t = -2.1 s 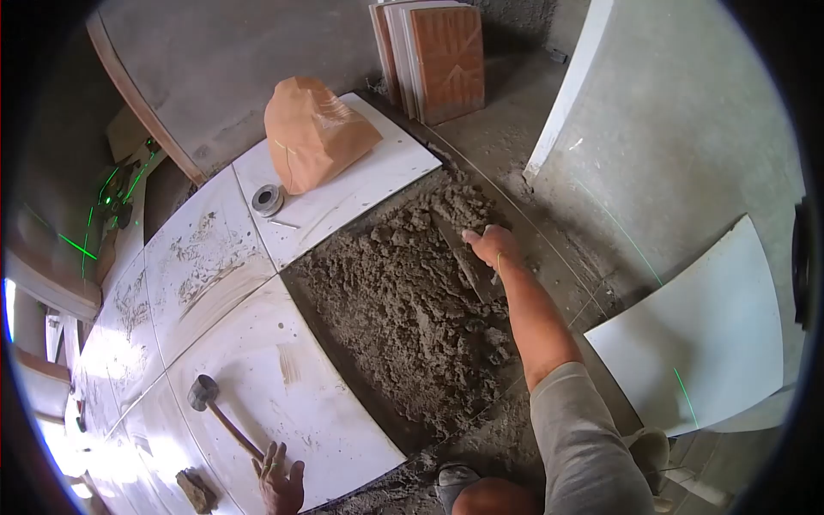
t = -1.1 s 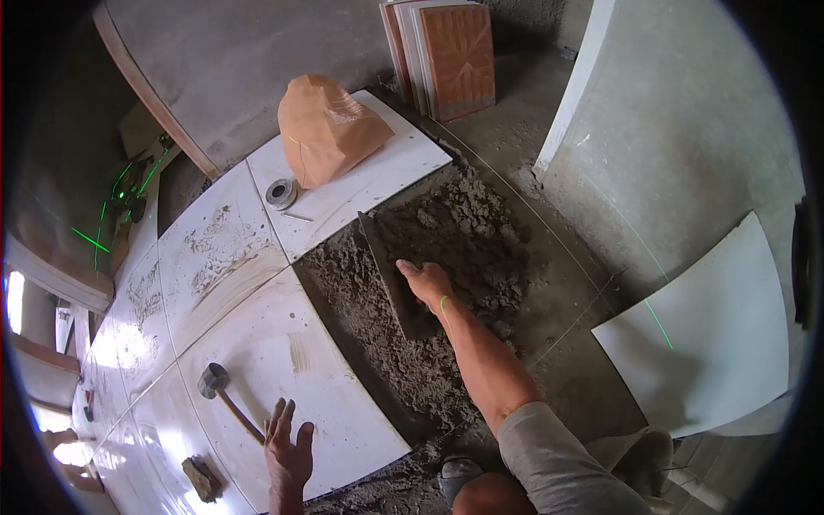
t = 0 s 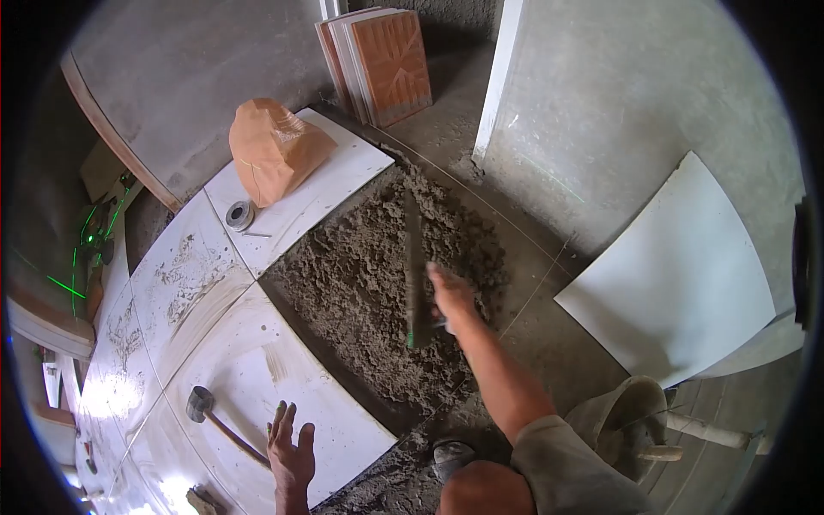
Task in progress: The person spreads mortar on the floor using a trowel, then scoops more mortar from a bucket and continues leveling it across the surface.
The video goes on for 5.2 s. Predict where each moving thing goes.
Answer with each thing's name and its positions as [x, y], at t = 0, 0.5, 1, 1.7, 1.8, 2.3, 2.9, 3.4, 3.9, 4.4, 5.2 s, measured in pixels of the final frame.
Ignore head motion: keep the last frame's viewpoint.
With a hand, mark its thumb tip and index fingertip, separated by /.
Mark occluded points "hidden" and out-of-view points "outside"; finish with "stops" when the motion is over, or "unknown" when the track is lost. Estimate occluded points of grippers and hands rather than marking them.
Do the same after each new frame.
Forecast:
rectangular steel trowel: [416, 270] [365, 233] [427, 250] [413, 294] [379, 313] [455, 288] [447, 227] [430, 193] [378, 229] [362, 232] [329, 255]
left hand: [312, 427]/[290, 408] [313, 440]/[294, 428] [313, 436]/[294, 416] [324, 439]/[302, 422] [337, 435]/[314, 418] [321, 437]/[299, 417] [282, 469]/[267, 458] [270, 486]/[252, 473] outside/[224, 512] outside outside
right hand: [431, 263]/[429, 287] [373, 222]/[383, 246] [443, 239]/[437, 263] [432, 292]/[430, 306] [394, 307]/[400, 315] [461, 276]/[460, 296] [447, 215]/[468, 221] [427, 207]/[439, 193] [370, 250]/[383, 236] [353, 262]/[361, 240] [331, 290]/[334, 270]

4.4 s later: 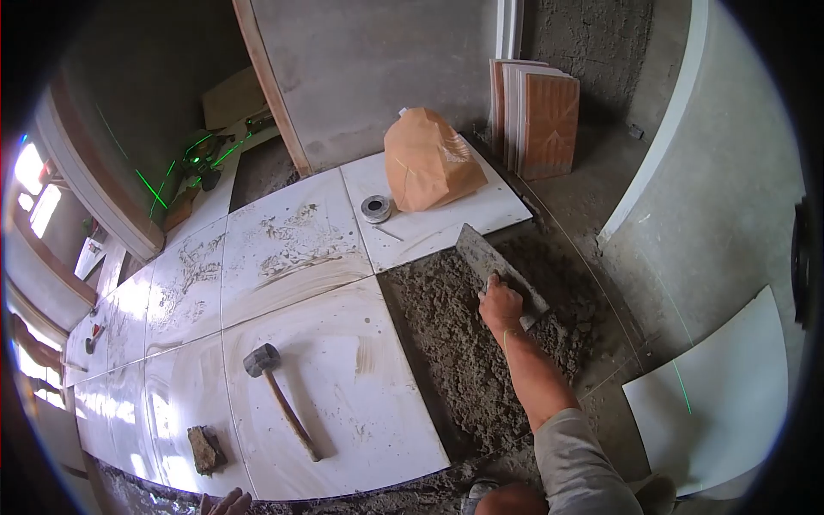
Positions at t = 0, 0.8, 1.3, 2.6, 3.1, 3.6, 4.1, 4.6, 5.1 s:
rectangular steel trowel: [498, 272] [466, 281] [463, 330] [465, 343] [343, 415] [299, 494] [319, 503] outside outside
left hand: outside/[247, 499] outside/[237, 493] outside/[247, 502] outside/[343, 501] outside/[313, 508] outside outside outside unknown
right hand: [480, 295]/[494, 279] [455, 313]/[464, 296] [464, 366]/[468, 350] [476, 399]/[497, 364] [346, 468]/[365, 428] outside outside outside outside

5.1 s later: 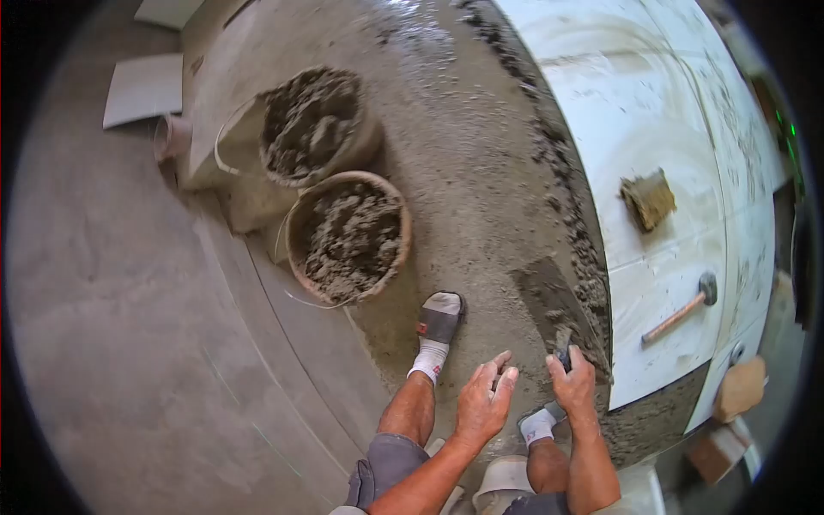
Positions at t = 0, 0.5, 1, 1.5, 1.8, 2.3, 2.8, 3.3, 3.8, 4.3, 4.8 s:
rectangular steel trowel: [559, 322] [388, 210] [373, 243] [380, 236] [391, 248] [429, 291] [568, 408] [625, 486] [616, 490] [623, 492] [590, 435]
left hand: [512, 372]/[504, 355] [409, 340]/[410, 327] [351, 297]/[349, 288] [363, 294]/[367, 291] [372, 317]/[381, 313] [478, 373]/[486, 370] [564, 421]/[555, 418] [588, 419]/[573, 418] [579, 400]/[563, 402] [576, 414]/[563, 415] [419, 367]/[408, 358]
right hand: [552, 356]/[563, 360] [378, 236]/[402, 225] [350, 252]/[378, 252] [361, 260]/[385, 261] [375, 274]/[400, 273] [423, 312]/[442, 311] [558, 425]/[562, 421] [618, 494]/[618, 496] [610, 485]/[608, 488] [616, 495]/[616, 500] [580, 459]/[585, 460]

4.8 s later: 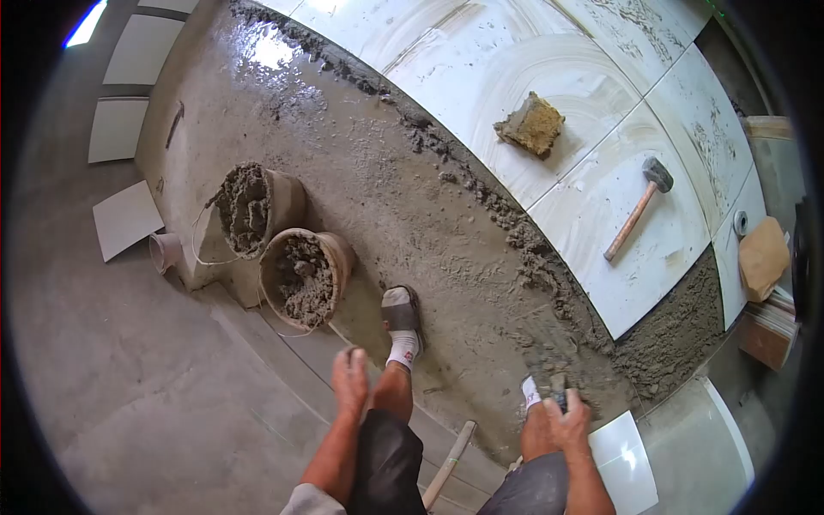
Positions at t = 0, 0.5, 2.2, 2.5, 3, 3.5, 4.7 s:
rectangular steel trowel: [554, 373] [472, 360] [653, 438] [631, 463] [572, 481] [576, 491] outside
orange-brown mortar bucket: [306, 277] [306, 277] [634, 402] [630, 407] [581, 437] stops
left hand: [359, 353]/[355, 349] [275, 312]/[285, 322] [628, 452]/[633, 448] [617, 463]/[620, 458] [582, 486]/[582, 472] [571, 481]/[577, 467] outside
right hand: [548, 401]/[562, 401] [456, 380]/[469, 379] [649, 445]/[639, 445] [626, 469]/[615, 468] [583, 479]/[575, 476] [572, 498]/[564, 493] outside

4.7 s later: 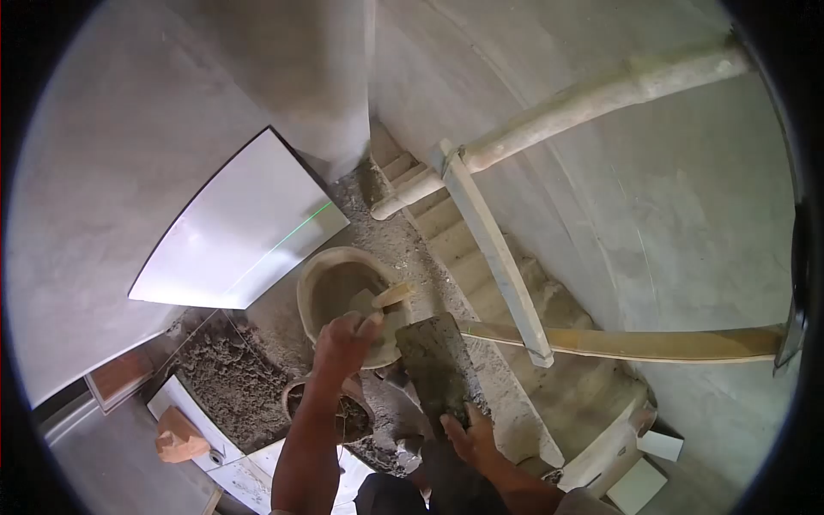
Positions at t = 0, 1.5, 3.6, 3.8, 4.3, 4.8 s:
rectangular steel trowel: [444, 384] [262, 424] [333, 428] [351, 430] [352, 436] [346, 427]
orange-brown mortar bucket: [331, 412] [342, 370] [330, 385] [335, 384] [334, 390] [337, 377]
left hand: [377, 320]/[362, 332] [358, 423]/[350, 418] [307, 439]/[315, 425] [306, 441]/[319, 423] [306, 444]/[311, 428] [313, 433]/[321, 421]
right hand: [444, 418]/[452, 413] [283, 430]/[278, 426] [342, 437]/[349, 422] [351, 437]/[361, 422] [339, 438]/[356, 432] [335, 429]/[349, 423]

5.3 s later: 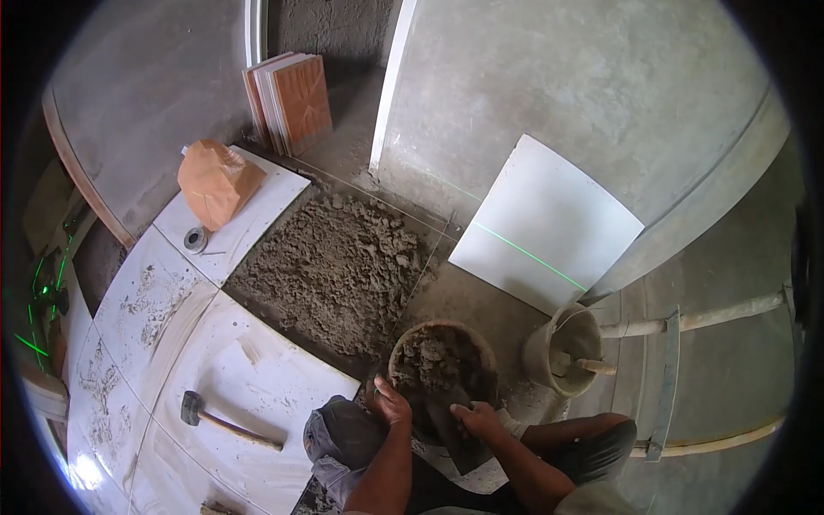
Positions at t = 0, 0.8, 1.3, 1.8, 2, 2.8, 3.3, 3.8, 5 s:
rectangular steel trowel: [453, 415] [431, 284] [535, 357] [504, 371] [491, 401] [451, 416] [465, 415] [426, 299] [448, 426]
right hand: [453, 408]/[459, 419] [415, 317]/[428, 305] [515, 381]/[526, 367] [487, 397]/[498, 393] [472, 406]/[487, 405] [449, 394]/[451, 407] [470, 418]/[473, 425] [411, 332]/[427, 321] [434, 410]/[448, 425]

